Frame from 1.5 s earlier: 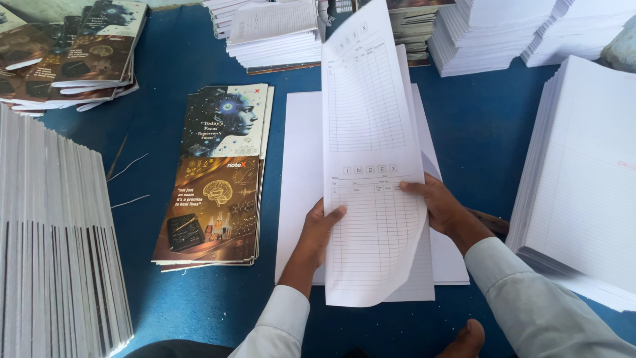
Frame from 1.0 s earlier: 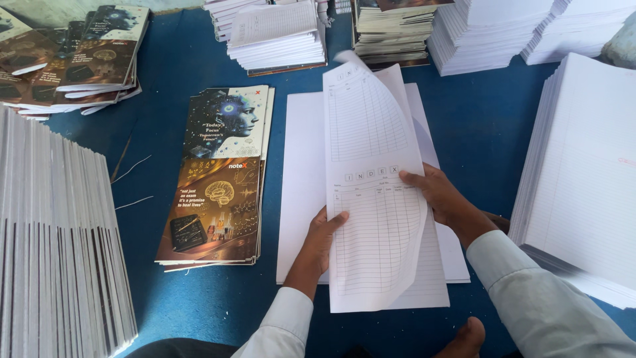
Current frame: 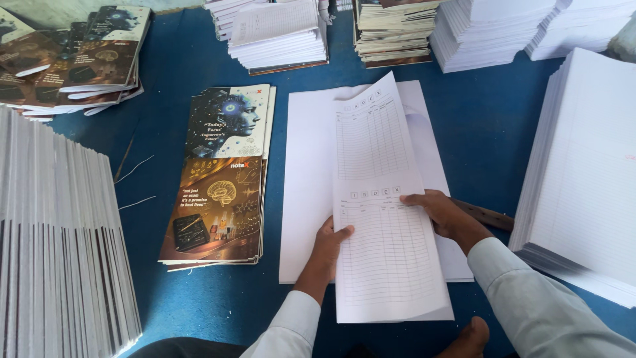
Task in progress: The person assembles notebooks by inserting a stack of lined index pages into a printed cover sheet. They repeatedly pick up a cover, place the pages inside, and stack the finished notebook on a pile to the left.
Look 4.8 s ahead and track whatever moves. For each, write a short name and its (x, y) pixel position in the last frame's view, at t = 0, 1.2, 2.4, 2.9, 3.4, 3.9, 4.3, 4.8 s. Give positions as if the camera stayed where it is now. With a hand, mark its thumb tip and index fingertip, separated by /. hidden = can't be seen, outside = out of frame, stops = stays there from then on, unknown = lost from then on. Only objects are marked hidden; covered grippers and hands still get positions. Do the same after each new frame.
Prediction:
bundle of lined pages with index sheet on top: (382, 202) (370, 200) (367, 205) (368, 204) (377, 208) (381, 209) (391, 200) (395, 200)
printed blue and brown notebook cover: (223, 167) (223, 167) (223, 167) (219, 168) (221, 166) (250, 158) (292, 161) (339, 169)
left hand: (352, 228)/(349, 213) (278, 99)/(263, 80) (267, 104)/(263, 107) (262, 230)/(225, 209) (262, 217)/(250, 219) (282, 190)/(277, 197) (311, 210)/(308, 215) (347, 237)/(341, 244)
right hand: (401, 198)/(406, 203) (399, 198)/(391, 187) (401, 207)/(393, 195) (399, 206)/(394, 193) (401, 209)/(400, 194) (402, 208)/(402, 198) (413, 200)/(414, 191) (412, 200)/(413, 187)

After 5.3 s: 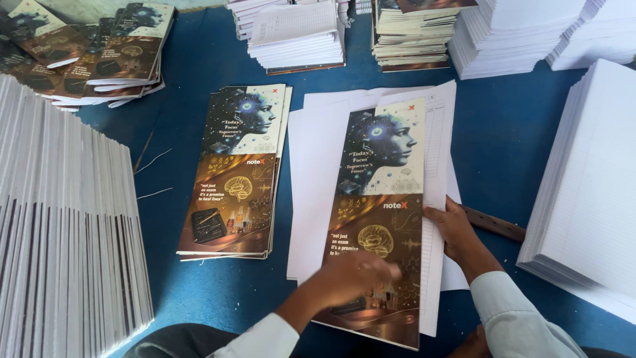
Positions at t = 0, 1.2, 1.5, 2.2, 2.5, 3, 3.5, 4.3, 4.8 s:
printed blue and brown notebook cover: (379, 204) (373, 195) (372, 195) (371, 192) (371, 192) (372, 189) (374, 187) (367, 186) (359, 190)
left hand: (389, 275)/(381, 280) (326, 202)/(334, 192) (323, 201)/(332, 190) (319, 199)/(325, 189) (319, 198)/(325, 187) (320, 196)/(328, 185) (331, 195)/(332, 183) (335, 199)/(334, 191) (328, 202)/(327, 191)
right hand: (424, 207)/(421, 197) (412, 207)/(403, 192) (412, 208)/(403, 193) (412, 210)/(402, 198) (411, 210)/(402, 198) (413, 208)/(404, 196) (411, 205)/(404, 199) (415, 190)/(402, 189) (437, 170)/(406, 167)

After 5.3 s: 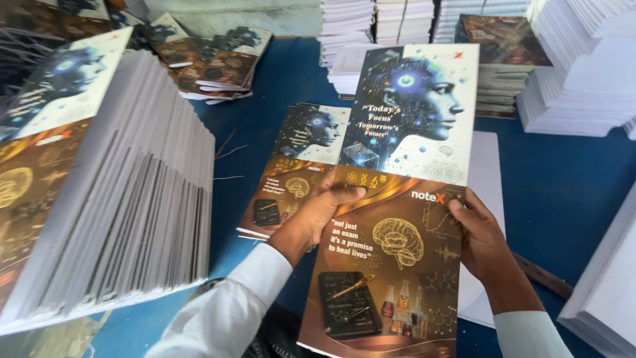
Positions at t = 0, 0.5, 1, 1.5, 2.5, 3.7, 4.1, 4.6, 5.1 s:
printed blue and brown notebook cover: (399, 185) (320, 128) (11, 46) outside (37, 162) (45, 140) (45, 140) (45, 140) hidden
dark brown wooden block: (543, 277) (543, 277) (543, 277) (543, 277) (543, 277) (543, 277) (543, 277) (500, 242) (511, 252)
left hand: (362, 193)/(359, 170) (271, 136)/(274, 105) outside outside outside (345, 202)/(335, 181) (349, 248)/(332, 235) (344, 251)/(337, 236) (356, 248)/(345, 223)
right hand: (456, 204)/(441, 188) (442, 193)/(416, 192) (432, 204)/(413, 212) (442, 224)/(429, 234) (441, 223)/(426, 236) (455, 216)/(442, 226) (441, 231)/(438, 231) (490, 256)/(490, 238) (517, 274)/(518, 256)

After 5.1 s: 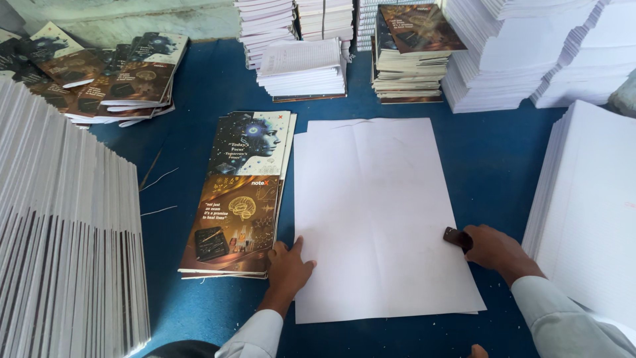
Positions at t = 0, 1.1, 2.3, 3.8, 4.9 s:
dark brown wooden block: (460, 239) (456, 251) (460, 243) (440, 198) (447, 204)
left hand: (314, 264)/(298, 239) (312, 254)/(302, 227) (386, 302)/(390, 261) (383, 300)/(390, 259) (313, 259)/(297, 245)
right hand: (468, 256)/(466, 237) (469, 257)/(462, 237) (477, 245)/(470, 229) (471, 221)/(454, 195) (526, 240)/(549, 224)

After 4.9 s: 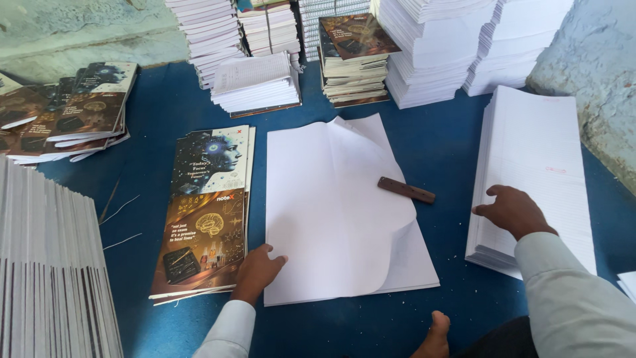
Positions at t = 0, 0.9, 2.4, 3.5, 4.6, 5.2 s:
bundle of lined pages with red stamp: (539, 169) (537, 176) (520, 184) (520, 111) (319, 183) (362, 197)
right hand: (474, 211)/(492, 195) (488, 227)/(493, 220) (507, 207)/(551, 222) (542, 137)/(550, 127) (342, 196)/(339, 194) (373, 199)/(375, 200)

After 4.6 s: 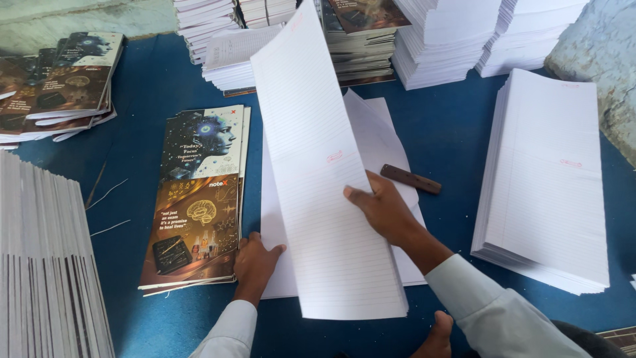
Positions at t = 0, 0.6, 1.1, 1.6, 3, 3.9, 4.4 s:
bundle of lined pages with red stamp: (320, 174) (364, 188) (383, 184) (379, 181) stops
large white index sheet with center crease: (276, 214) (276, 214) (276, 214) (276, 214) (285, 197) (301, 173) (324, 167)
left hand: (284, 248)/(257, 238) (284, 247)/(258, 238) (282, 247)/(258, 241) (281, 249)/(258, 241) (304, 258)/(280, 233) (315, 210)/(317, 209) (331, 202)/(333, 194)
right hand: (345, 189)/(342, 186) (378, 191)/(378, 192) (397, 184)/(401, 179) (394, 181)/(399, 174) stops

